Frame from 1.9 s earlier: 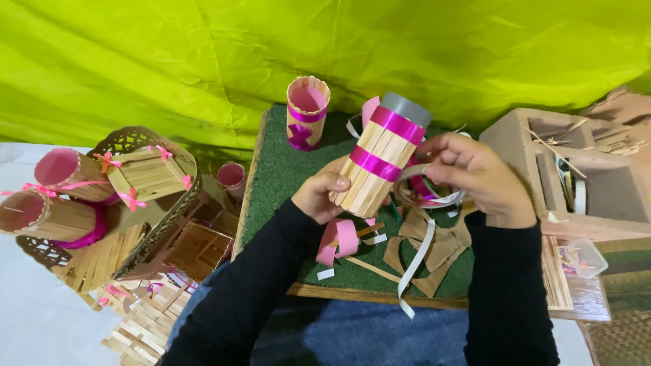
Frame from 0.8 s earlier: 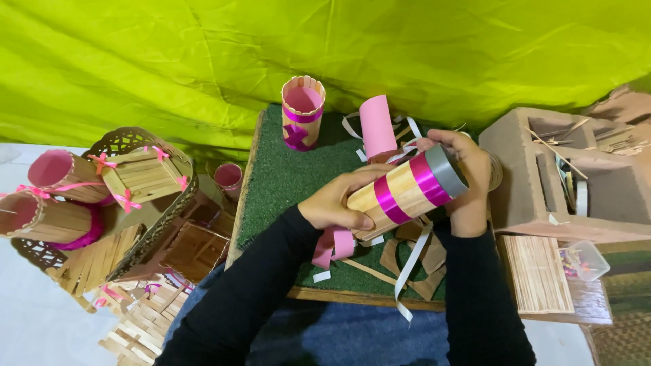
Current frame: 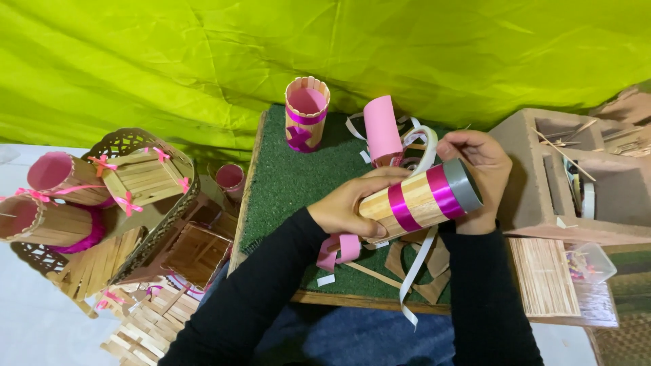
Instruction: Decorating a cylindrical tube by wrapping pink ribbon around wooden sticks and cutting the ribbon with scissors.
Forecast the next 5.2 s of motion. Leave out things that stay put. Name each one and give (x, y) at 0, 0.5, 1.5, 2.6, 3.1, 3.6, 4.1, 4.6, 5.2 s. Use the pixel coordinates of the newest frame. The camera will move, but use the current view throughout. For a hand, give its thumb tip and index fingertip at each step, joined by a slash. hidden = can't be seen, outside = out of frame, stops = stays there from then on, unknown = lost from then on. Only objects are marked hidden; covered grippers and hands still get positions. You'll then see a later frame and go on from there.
stick-covered tube with pink ribbon bands: (418, 200) (422, 205) (421, 199) (374, 133) (381, 137) (384, 140) (386, 141) (382, 139) (366, 129)
white tape roll: (419, 150) (414, 150) (404, 141) (412, 198) (415, 206) (415, 206) (414, 207) (414, 201) (426, 193)
left hand: (384, 238)/(410, 185) (386, 243)/(415, 180) (385, 239)/(410, 177) (374, 173)/(355, 123) (374, 190)/(360, 122) (381, 202)/(364, 124) (386, 200)/(366, 127) (385, 197)/(361, 124) (370, 188)/(353, 125)
right hand: (439, 143)/(450, 138) (444, 159)/(484, 118) (418, 160)/(428, 124) (403, 188)/(405, 195) (391, 194)/(393, 202) (391, 194)/(393, 202) (388, 198)/(390, 202) (393, 195)/(397, 188) (408, 181)/(413, 180)

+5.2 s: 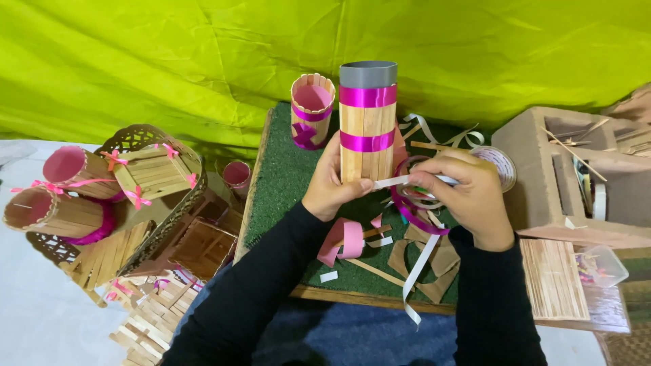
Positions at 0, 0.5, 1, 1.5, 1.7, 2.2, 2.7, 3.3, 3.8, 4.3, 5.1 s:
stick-covered tube with pink ribbon bands: (367, 126) (363, 122) (369, 133) (373, 135) (379, 133) (371, 133) (373, 134) (365, 136) (359, 134) (352, 134) (358, 135)
left hand: (372, 186)/(354, 122) (370, 183)/(355, 120) (369, 192)/(366, 133) (363, 188)/(369, 131) (357, 185)/(369, 133) (381, 181)/(375, 143) (380, 179)/(374, 148) (359, 177)/(368, 148) (339, 172)/(369, 144) (347, 170)/(364, 146) (360, 167)/(360, 145)
right hand: (409, 178)/(415, 177) (418, 174)/(423, 181) (402, 172)/(408, 180) (394, 180)/(406, 189) (394, 185)/(404, 190) (397, 178)/(402, 179) (404, 180)/(411, 166) (403, 183)/(405, 186) (397, 178)/(400, 181) (399, 174)/(403, 177) (390, 182)/(391, 181)

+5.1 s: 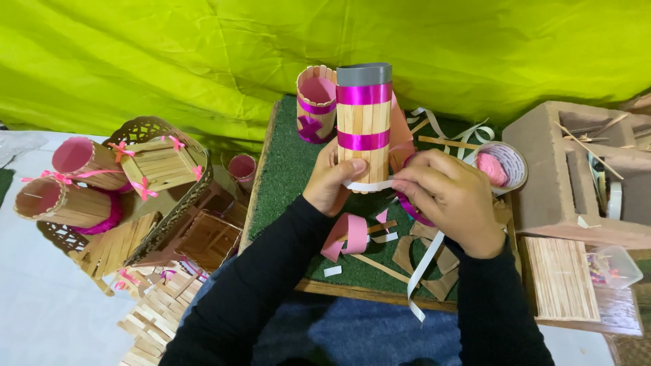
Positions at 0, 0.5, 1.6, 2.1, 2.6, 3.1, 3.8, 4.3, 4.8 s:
left hand: (365, 160)/(366, 137) (352, 166)/(365, 136) (363, 164)/(371, 141) (353, 152)/(367, 133) (364, 166)/(375, 140) (359, 165)/(365, 143) (341, 155)/(365, 135) (345, 156)/(363, 128) (368, 164)/(364, 132)
right hand: (396, 175)/(397, 174) (393, 179)/(394, 179) (393, 178)/(393, 179) (392, 181)/(398, 157) (395, 181)/(391, 171) (401, 185)/(395, 172) (400, 181)/(397, 181) (397, 182)/(389, 182) (401, 178)/(392, 177)

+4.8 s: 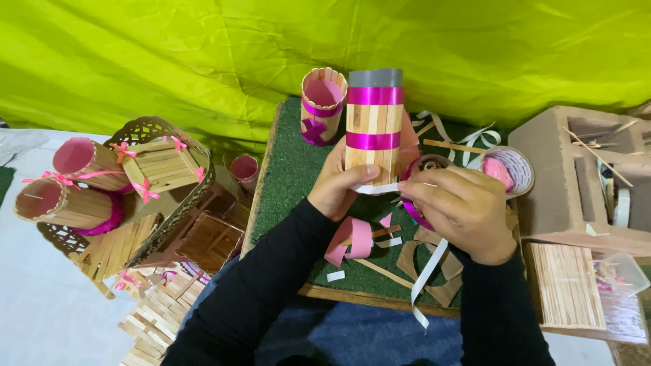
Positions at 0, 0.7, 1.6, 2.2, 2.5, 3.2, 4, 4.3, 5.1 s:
stick-covered tube with pink ribbon bands: (374, 130) (378, 129) (377, 129) (393, 148) (411, 128) (406, 125) stops
white tape roll: (421, 193) (421, 192) (424, 195) (412, 212) (404, 206) (389, 207) (389, 205) (392, 204) (397, 207)
green-handled scissors: hidden hidden hidden hidden hidden (424, 203) (418, 236) (416, 239) (409, 226)
left hand: (377, 170)/(373, 137) (394, 204)/(377, 140) (396, 192)/(364, 115) (400, 220)/(376, 120) (417, 202)/(390, 98) (400, 189)/(392, 98) (397, 185)/(381, 84) (398, 181)/(366, 82) (406, 190)/(366, 96)
right hand: (411, 185)/(402, 184) (416, 184)/(404, 184) (465, 191)/(441, 173) (430, 189)/(430, 172) (430, 195)/(430, 177) (470, 172)/(464, 163) (431, 253)/(398, 236) (417, 263)/(405, 219) (386, 248)/(418, 215)

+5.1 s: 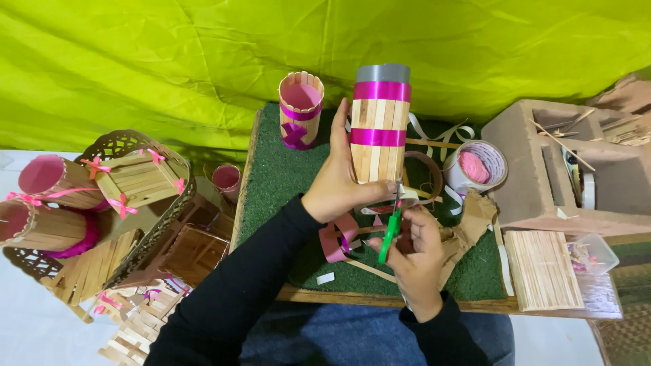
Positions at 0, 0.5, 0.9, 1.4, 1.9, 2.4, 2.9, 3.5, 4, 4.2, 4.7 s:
stick-covered tube with pink ribbon bands: (379, 127) (381, 129) (377, 126) (376, 129) (359, 120) (364, 122) (359, 120) (370, 125) (363, 125) (368, 126) (374, 126)
white tape roll: (380, 206) (377, 212) (377, 210) (359, 213) (358, 211) (361, 207) stops
green-handled scissors: (393, 224) (396, 225) (442, 194) (415, 199) stops
left hand: (388, 189)/(343, 101) (387, 190)/(350, 103) (387, 192)/(362, 107) (379, 196)/(351, 104) (380, 182)/(334, 95) (380, 172)/(335, 96) (386, 173)/(329, 95) (393, 179)/(340, 97) (385, 177)/(336, 102) (389, 177)/(341, 102) (394, 177)/(347, 100)
right hand: (372, 247)/(400, 213) (378, 247)/(400, 221) (439, 218)/(460, 202) (430, 215)/(431, 189) (409, 177)/(408, 166) (388, 177)/(397, 166) (395, 171)/(424, 181) (393, 177)/(416, 182) (392, 181)/(398, 176) (395, 175)/(398, 175) (398, 171)/(401, 178)

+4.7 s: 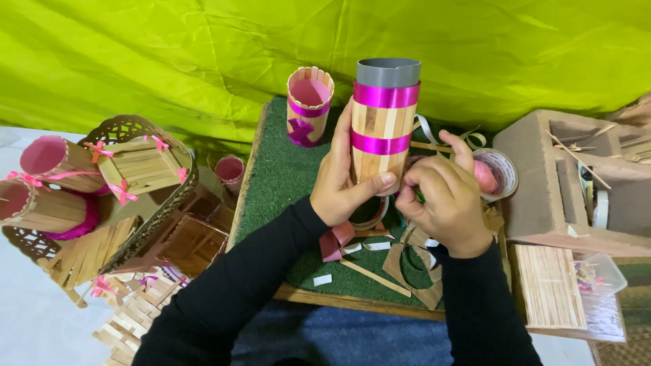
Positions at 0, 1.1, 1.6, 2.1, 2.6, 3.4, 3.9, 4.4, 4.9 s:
stick-covered tube with pink ribbon bands: (384, 126) (368, 128) (355, 121) (343, 116) (352, 123) (373, 132) (377, 137) stops
white tape roll: (368, 211) (362, 211) (364, 212) (379, 201) (431, 207) (425, 209) stops
left hand: (401, 180)/(357, 97) (397, 191)/(364, 105) (384, 178)/(357, 115) (369, 178)/(341, 113) (379, 188)/(343, 109) (399, 184)/(365, 102) (395, 183)/(364, 109) (394, 185)/(358, 102) (393, 184)/(362, 108)
right hand: (405, 174)/(408, 181) (410, 163)/(414, 168) (349, 208)/(405, 123) (391, 190)/(387, 182) (430, 195)/(422, 161) (399, 196)/(436, 207) (392, 198)/(415, 200) (404, 196)/(436, 188) (404, 190)/(435, 206)

